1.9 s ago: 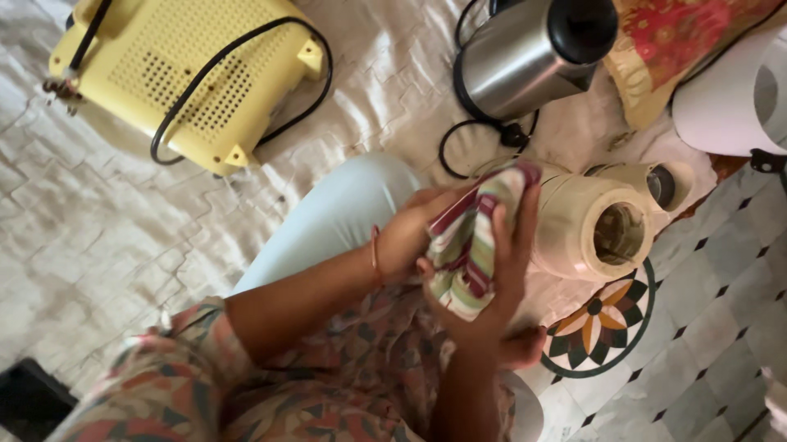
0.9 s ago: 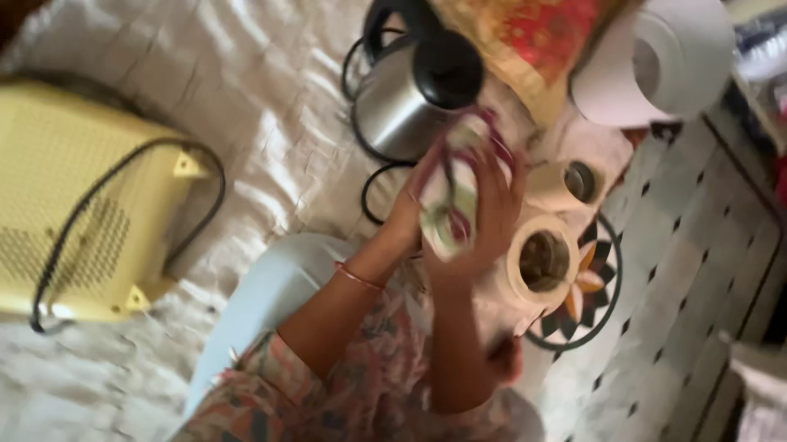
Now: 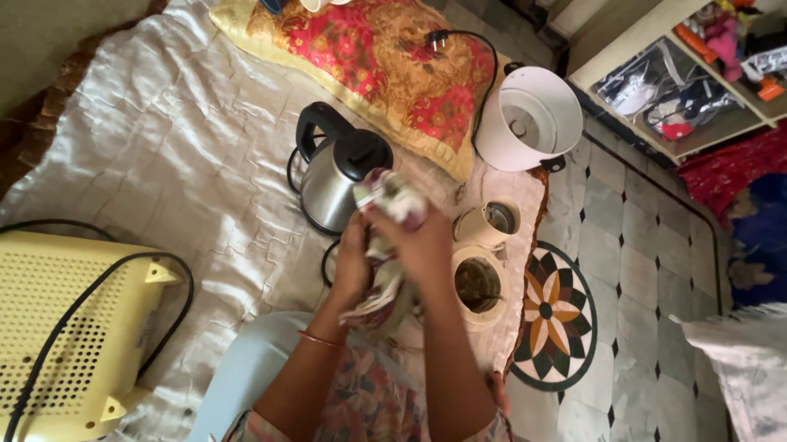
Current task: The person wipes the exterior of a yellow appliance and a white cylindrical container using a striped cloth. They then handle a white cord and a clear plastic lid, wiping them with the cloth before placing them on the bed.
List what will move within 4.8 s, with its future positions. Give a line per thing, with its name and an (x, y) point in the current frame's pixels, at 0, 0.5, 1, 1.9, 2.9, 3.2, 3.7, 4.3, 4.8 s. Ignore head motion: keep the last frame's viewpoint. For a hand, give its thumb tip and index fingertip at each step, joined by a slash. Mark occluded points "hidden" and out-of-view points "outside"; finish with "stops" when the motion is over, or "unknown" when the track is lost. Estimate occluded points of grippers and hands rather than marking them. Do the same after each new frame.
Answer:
striped cloth: (386, 233) (403, 256) (393, 248) (369, 280) (397, 240) (384, 266) (437, 282) (394, 246) (380, 243)
clear plastic lid: hidden hidden hidden (371, 235) (372, 226) (372, 223) (369, 216) hidden hidden
left hand: (358, 217)/(381, 210) (344, 214)/(368, 224) (364, 208)/(395, 204) (368, 219)/(376, 220) (364, 219)/(369, 210) (343, 208)/(369, 213) (342, 200)/(375, 199) (392, 238)/(401, 222) (363, 222)/(382, 222)
right hand: (377, 213)/(391, 191) (388, 274)/(413, 229) (399, 275)/(429, 231) (377, 277)/(371, 248) (394, 202)/(405, 185) (371, 277)/(406, 237) (431, 286)/(489, 263) (379, 250)/(428, 209) (370, 242)/(405, 215)

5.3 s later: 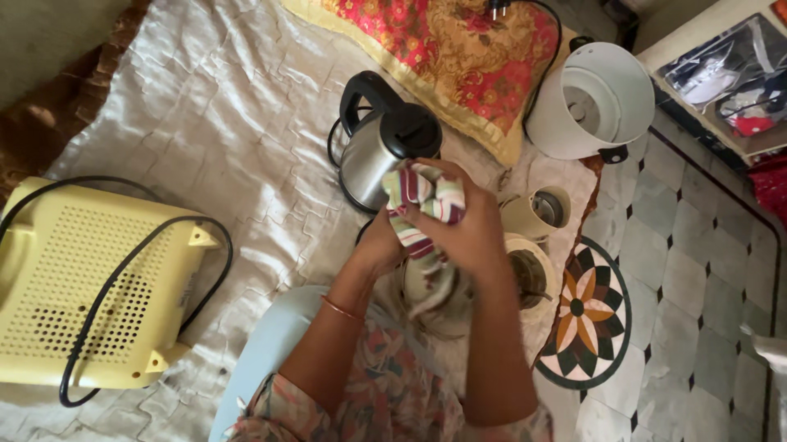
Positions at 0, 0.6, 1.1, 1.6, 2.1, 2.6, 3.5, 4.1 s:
striped cloth: (425, 223) (436, 258) (450, 240) (466, 228) (451, 238) (401, 240) (479, 232) (415, 226)
clear plastic lid: hidden (424, 209) (419, 232) (412, 198) (401, 200) (404, 199) (401, 191) hidden
left hand: (418, 208)/(422, 196) (417, 208)/(426, 188) (442, 245)/(434, 199) (390, 173)/(417, 177) (369, 170)/(393, 170) (399, 184)/(405, 191) (386, 175)/(407, 160) (418, 206)/(426, 190)
right hand: (406, 210)/(423, 164) (419, 255)/(445, 235) (450, 223)/(447, 203) (434, 240)/(463, 199) (433, 233)/(486, 196) (389, 256)/(405, 217) (463, 253)/(505, 227) (379, 188)/(393, 170)

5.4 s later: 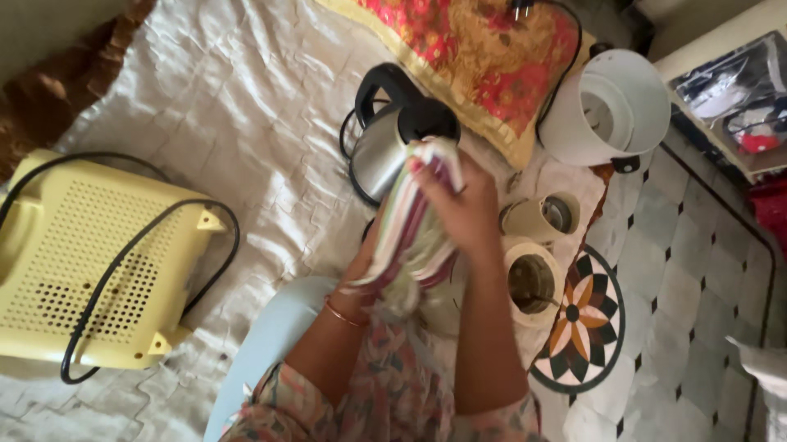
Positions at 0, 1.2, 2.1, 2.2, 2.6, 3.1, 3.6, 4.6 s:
striped cloth: (414, 227) (389, 322) (278, 310) (244, 322) (262, 322) (287, 331) (286, 342) (297, 358)
clear plastic lid: hidden (425, 213) outside outside outside outside outside outside
left hand: (427, 207)/(431, 188) (405, 211)/(416, 184) outside outside outside outside outside (299, 388)/(295, 362)
right hand: (416, 173)/(423, 155) (407, 299)/(426, 275) (264, 299)/(255, 293) (237, 313)/(229, 301) (243, 304)/(238, 290) (276, 316)/(270, 309) (293, 308)/(273, 300) (529, 214)/(573, 178)

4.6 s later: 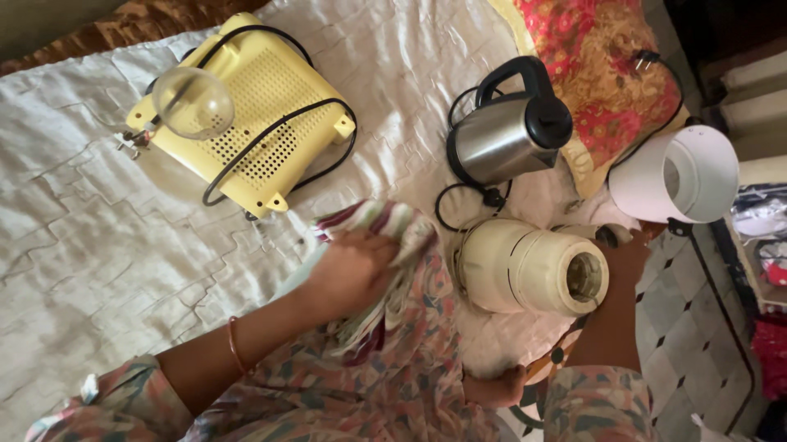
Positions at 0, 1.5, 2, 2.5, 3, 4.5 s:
striped cloth: (375, 264) (398, 321) (398, 321) (398, 321) (399, 321) (360, 315)
small white cylindrical grinder with cord: (599, 237) (385, 224) (411, 164) (402, 155) (377, 164) (377, 164)
small metal grinder blade: hidden (397, 232) (429, 172) (411, 158) (365, 230) hidden
left hand: (395, 275)/(396, 254) (340, 198)/(386, 189) (350, 128)/(388, 144) (377, 141)/(370, 147) (362, 202)/(390, 206) (384, 224)/(420, 231)
right hand: (592, 239)/(642, 223) (425, 261)/(434, 246) (422, 182)/(439, 167) (415, 163)/(429, 159) (414, 263)/(423, 248) (371, 272)/(384, 241)

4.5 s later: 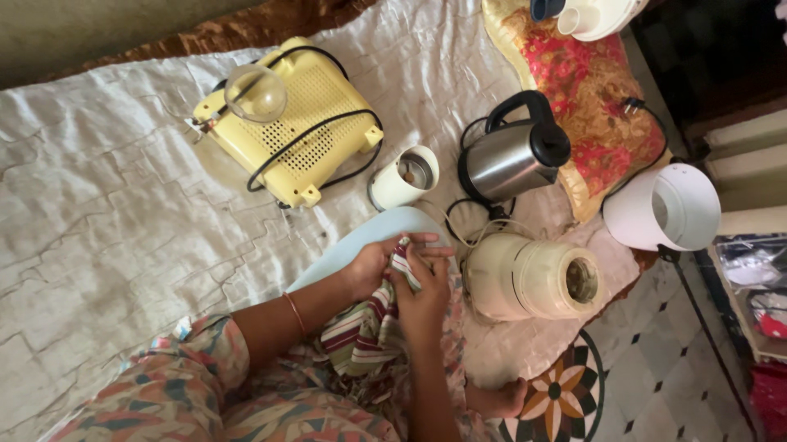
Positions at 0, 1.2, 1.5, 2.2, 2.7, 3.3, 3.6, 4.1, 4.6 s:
striped cloth: (371, 317) (368, 326) (368, 325) (371, 330) (367, 337) (380, 334) (412, 342) (412, 315) (408, 339)
small white cylindrical grinder with cord: (405, 178) (405, 178) (405, 178) (405, 178) (405, 178) (418, 176) (437, 187) (416, 258) (431, 271)
small metal grinder blade: hidden hidden hidden (295, 55) (286, 78) (273, 111) stops
left hand: (406, 230)/(437, 239) (395, 219)/(436, 241) (402, 223)/(430, 248) (286, 79)/(298, 69) (267, 78)/(267, 77) (420, 206)/(410, 142) (429, 230)/(434, 159) (411, 302)/(452, 258) (414, 302)/(458, 268)
right hand: (391, 272)/(406, 244) (397, 286)/(397, 258) (397, 290)/(399, 273) (399, 296)/(399, 271) (399, 298)/(398, 271) (371, 337)/(406, 298) (445, 328)/(464, 296) (384, 337)/(438, 291) (396, 341)/(435, 306)

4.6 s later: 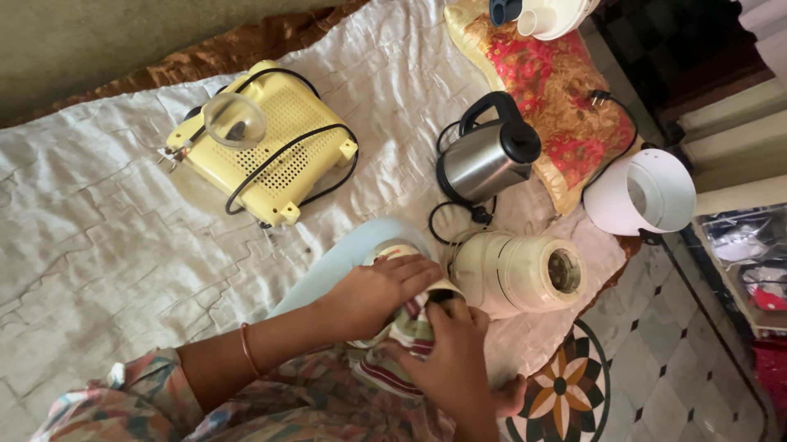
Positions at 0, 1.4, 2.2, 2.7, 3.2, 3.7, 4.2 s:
striped cloth: (403, 344) (395, 280) (396, 259) (399, 247) (436, 234) (388, 254) (439, 251)
small white cylindrical grinder with cord: (412, 273) (373, 248) (377, 258) (380, 246) (395, 250) (373, 263) (395, 260)
left hand: (401, 305)/(439, 267) (390, 281)/(373, 221) (388, 260)/(365, 221) (384, 233)/(366, 217) (398, 254)/(376, 211) (375, 251)/(356, 246) (405, 246)/(365, 227)
right hand: (387, 345)/(422, 306) (366, 319)/(413, 266) (382, 291)/(414, 259) (387, 271)/(410, 242) (428, 246)/(451, 227) (381, 281)/(406, 248) (441, 268)/(450, 256)

